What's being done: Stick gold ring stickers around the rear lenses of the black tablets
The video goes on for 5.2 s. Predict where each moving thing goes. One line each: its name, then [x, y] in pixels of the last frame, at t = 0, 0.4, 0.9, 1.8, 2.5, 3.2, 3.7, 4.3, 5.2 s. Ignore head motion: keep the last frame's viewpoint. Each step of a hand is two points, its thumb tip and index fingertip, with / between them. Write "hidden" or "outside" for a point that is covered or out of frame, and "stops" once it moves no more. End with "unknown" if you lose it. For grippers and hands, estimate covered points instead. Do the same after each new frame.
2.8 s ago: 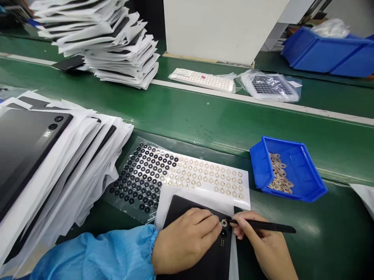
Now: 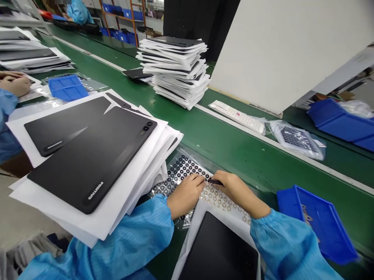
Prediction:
black tweezers: [216, 182] [277, 253] [272, 251] outside outside outside outside outside outside
black tablet with white protective sheet: [221, 254] [217, 271] [214, 278] [209, 275] stops
black lens ring: [207, 180] hidden hidden [253, 256] stops
left hand: [199, 187]/[206, 185] [222, 248]/[228, 246] [220, 251]/[224, 250] [232, 255]/[235, 258] [253, 256]/[250, 256] [254, 256]/[250, 253] [253, 254]/[251, 253] [253, 255]/[250, 254] [255, 258]/[252, 254]
right hand: [214, 184]/[214, 187] [256, 247]/[261, 262] [251, 247]/[257, 262] outside/[260, 257] outside/[268, 260] outside/[268, 261] outside/[267, 261] outside/[269, 260] outside/[269, 261]

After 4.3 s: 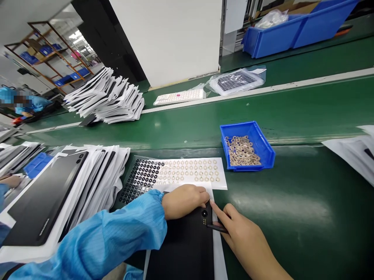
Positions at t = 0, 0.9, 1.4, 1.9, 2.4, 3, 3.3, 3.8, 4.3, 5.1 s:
black tweezers: [219, 229] [218, 228] [218, 227] [219, 227] [218, 227] [223, 225] [213, 206] [219, 215] [215, 216] [208, 218]
black tablet with white protective sheet: [184, 241] [182, 240] [182, 240] [182, 240] [181, 242] [181, 240] [180, 234] [186, 232] [180, 231] [183, 232]
left hand: [204, 204]/[201, 205] [205, 206]/[202, 204] [203, 206]/[203, 204] [202, 202]/[203, 204] [203, 203]/[205, 205] [198, 201]/[197, 202] [189, 211]/[194, 203] [188, 213]/[190, 214] stops
right hand: [229, 219]/[211, 201] [226, 217]/[211, 201] [226, 218]/[211, 201] [222, 218]/[211, 202] [222, 217]/[211, 205] [220, 218]/[205, 207] [207, 202]/[203, 206] [213, 208]/[206, 207] unknown

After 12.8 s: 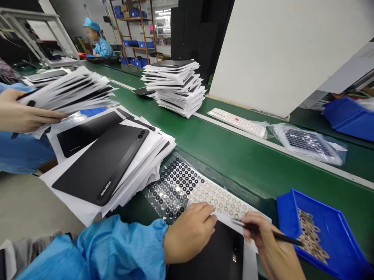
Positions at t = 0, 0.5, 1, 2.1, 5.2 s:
black tweezers: [268, 233] [243, 213] [275, 252] [274, 250] [253, 212]
black tablet with white protective sheet: [213, 253] [216, 246] [210, 246] [212, 253] [209, 241]
gold ring sticker: hidden [219, 206] [239, 243] [237, 239] hidden
left hand: [213, 226]/[216, 223] [214, 225]/[219, 215] [224, 244]/[232, 238] [227, 250]/[234, 243] [187, 182]/[194, 181]
right hand: [256, 220]/[243, 225] [226, 205]/[227, 209] [258, 242]/[255, 245] [252, 236]/[250, 241] [236, 208]/[234, 206]

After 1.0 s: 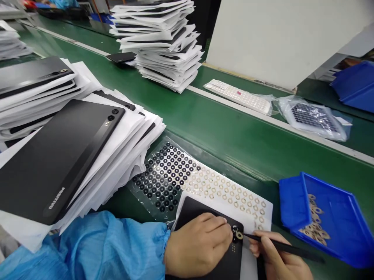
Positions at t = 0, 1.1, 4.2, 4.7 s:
black tweezers: [282, 247] [278, 241] [263, 209] [201, 166]
black tablet with white protective sheet: [207, 243] [210, 250] [206, 233] [206, 233]
left hand: [225, 243]/[232, 232] [227, 247]/[235, 237] [180, 172]/[188, 170] [189, 174]/[191, 165]
right hand: [263, 236]/[257, 236] [255, 228]/[250, 229] [241, 203]/[238, 199] [196, 166]/[194, 169]

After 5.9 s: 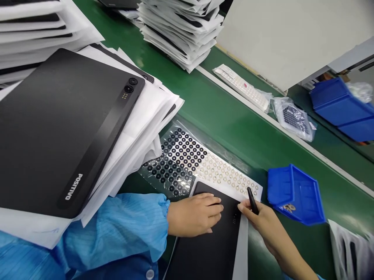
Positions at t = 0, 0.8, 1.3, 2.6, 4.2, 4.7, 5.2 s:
black tweezers: [252, 201] [241, 231] [239, 238] [238, 236] hidden hidden [156, 182]
black tablet with white protective sheet: [206, 237] [206, 237] [211, 240] [209, 247] hidden hidden hidden
left hand: [214, 231]/[220, 217] [228, 214]/[228, 217] [238, 206]/[239, 211] [241, 205]/[241, 210] [197, 179]/[204, 181] outside/[174, 279] outside/[8, 259]
right hand: [238, 204]/[242, 211] [250, 231]/[240, 211] [252, 236]/[246, 217] [252, 234]/[243, 215] unknown

